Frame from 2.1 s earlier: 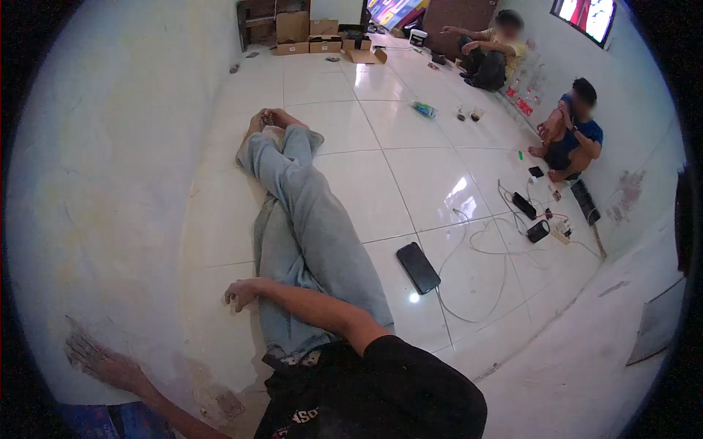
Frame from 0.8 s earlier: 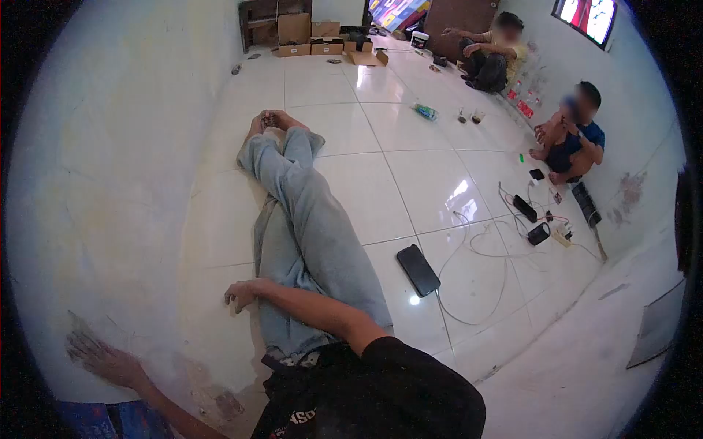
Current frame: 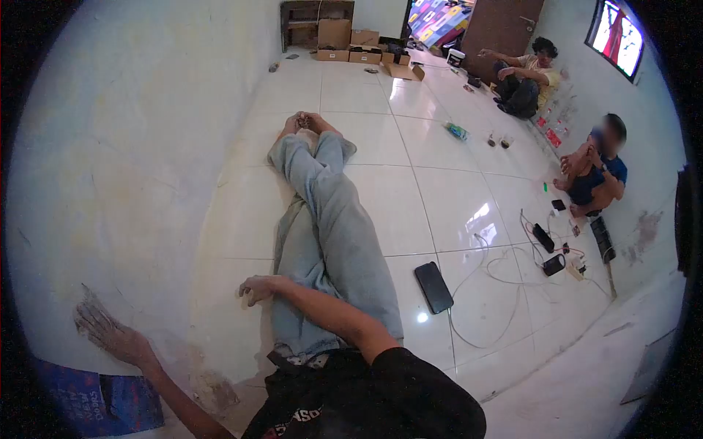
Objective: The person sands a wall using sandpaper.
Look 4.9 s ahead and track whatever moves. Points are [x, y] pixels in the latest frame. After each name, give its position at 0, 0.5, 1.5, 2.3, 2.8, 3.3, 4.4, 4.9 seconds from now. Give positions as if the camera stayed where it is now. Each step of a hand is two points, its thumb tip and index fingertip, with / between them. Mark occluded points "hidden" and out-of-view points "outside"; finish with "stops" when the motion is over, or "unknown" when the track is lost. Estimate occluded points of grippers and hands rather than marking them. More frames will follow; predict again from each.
grey-green sandpaper sheet: [92, 311] [94, 319] [82, 307] [79, 303] [83, 309] hidden [81, 311] [63, 290]
left hand: [104, 313]/[85, 296] [108, 322]/[83, 308] [99, 313]/[72, 290] stops
right hand: [250, 304]/[239, 292] [247, 303]/[239, 292] [246, 304]/[239, 293] [248, 303]/[240, 292] [247, 301]/[240, 292] [247, 300]/[241, 291] [247, 301]/[241, 292] [238, 291]/[236, 283]

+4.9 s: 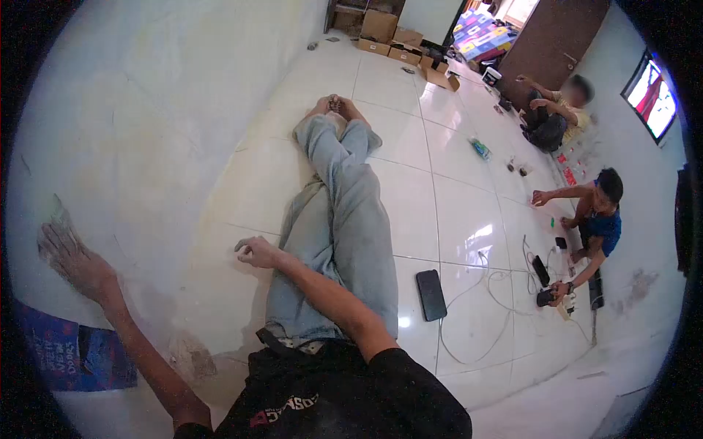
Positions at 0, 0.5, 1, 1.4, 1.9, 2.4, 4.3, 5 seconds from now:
grey-green sandpaper sheet: [57, 228] [64, 235] [65, 237] [69, 239] [70, 237] [70, 236] [83, 252] [88, 254]
left hand: [73, 232]/[51, 215] [81, 241]/[58, 223] [84, 242]/[61, 225] [88, 245]/[67, 226] unknown

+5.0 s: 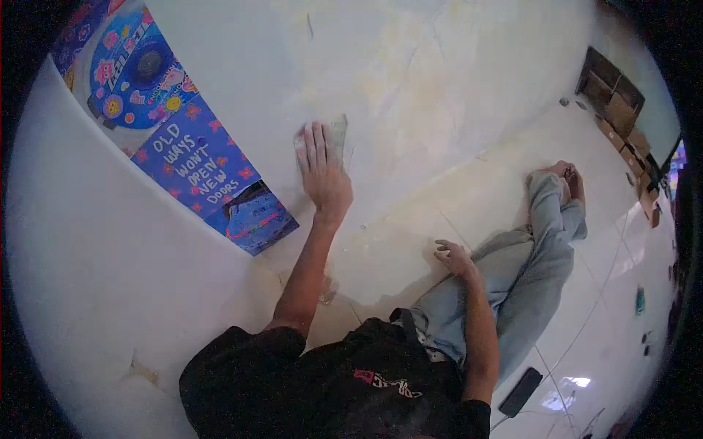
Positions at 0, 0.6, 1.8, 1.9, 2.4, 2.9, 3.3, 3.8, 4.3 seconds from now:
grey-green sandpaper sheet: [322, 140] [318, 125] [320, 135] [322, 105] [320, 123] [323, 128] [329, 147] [330, 145] [341, 150]
left hand: [338, 156]/[324, 125] [336, 141]/[320, 108] [339, 151]/[323, 118] [347, 122]/[327, 88] [344, 138]/[323, 106] [346, 147]/[326, 113] [348, 159]/[329, 131] [347, 160]/[328, 131] [357, 162]/[346, 134]

